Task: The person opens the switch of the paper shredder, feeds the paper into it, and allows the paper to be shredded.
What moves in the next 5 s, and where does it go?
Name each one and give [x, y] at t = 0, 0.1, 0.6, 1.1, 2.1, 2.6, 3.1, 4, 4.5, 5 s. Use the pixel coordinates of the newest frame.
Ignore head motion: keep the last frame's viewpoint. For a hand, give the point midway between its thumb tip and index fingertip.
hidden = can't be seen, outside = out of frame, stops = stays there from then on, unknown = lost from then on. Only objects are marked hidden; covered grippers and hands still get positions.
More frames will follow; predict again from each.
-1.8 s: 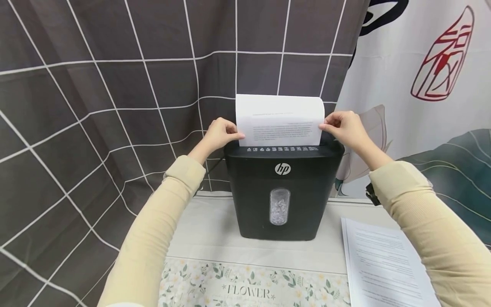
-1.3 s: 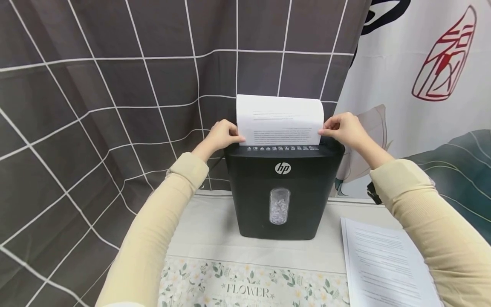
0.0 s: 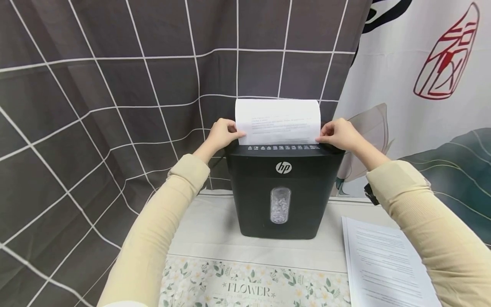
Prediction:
printed white paper sheet: [278, 120] [277, 122] [277, 125] [276, 110] [277, 126] [276, 132] [278, 137] hidden hidden hidden
left hand: [245, 134] [245, 132] [245, 128] [245, 126] [244, 130] [242, 132] [242, 132] [246, 134] [277, 162] [293, 198]
right hand: [324, 139] [323, 137] [323, 131] [322, 129] [320, 131] [320, 131] [320, 132] [326, 130] [326, 138] [338, 160]

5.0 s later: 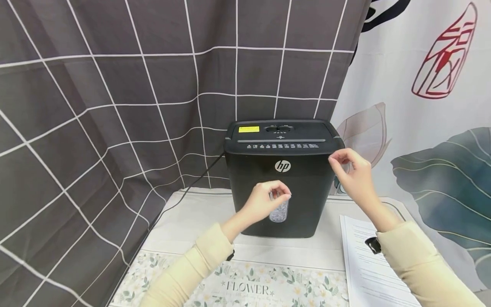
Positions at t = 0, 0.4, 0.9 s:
left hand: [293, 196] [292, 215] [316, 240]
right hand: [337, 158] [350, 180] [350, 205]

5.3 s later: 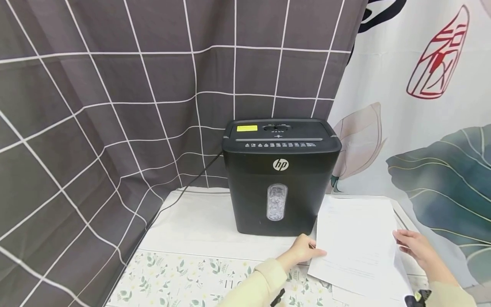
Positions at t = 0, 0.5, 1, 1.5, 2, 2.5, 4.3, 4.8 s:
printed white paper sheet: [357, 244] [352, 229] [333, 233] [316, 222] [298, 232] [285, 215] [281, 101] [289, 120]
left hand: [326, 255] [314, 251] [300, 243] [284, 232] [256, 224] [242, 220] [235, 98] [237, 101]

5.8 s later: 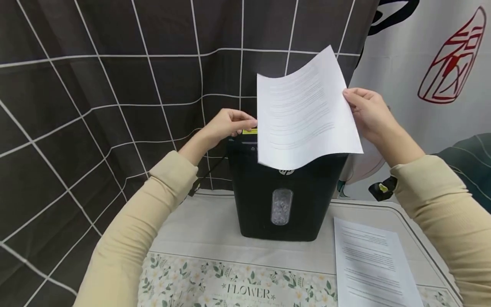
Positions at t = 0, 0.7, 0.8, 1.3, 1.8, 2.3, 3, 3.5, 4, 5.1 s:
printed white paper sheet: [304, 113] [312, 120] [309, 112] [294, 110] [284, 109] [284, 110] [287, 113] [286, 113] [285, 115] [287, 120]
left hand: [258, 122] [278, 130] [274, 126] [253, 106] [244, 116] [244, 119] [248, 129] [249, 137] [250, 137] [251, 134]
right hand: [344, 93] [363, 78] [365, 79] [340, 107] [332, 120] [330, 124] [331, 136] [329, 142] [330, 134] [332, 132]

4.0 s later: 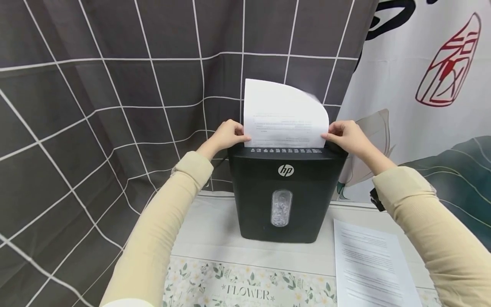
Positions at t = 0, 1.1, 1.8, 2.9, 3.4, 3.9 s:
printed white paper sheet: [285, 117] [287, 122] [286, 132] [286, 144] hidden hidden
left hand: [250, 139] [251, 136] [254, 133] [254, 138] [253, 137] [266, 139]
right hand: [329, 136] [331, 134] [331, 133] [331, 137] [335, 137] [340, 138]

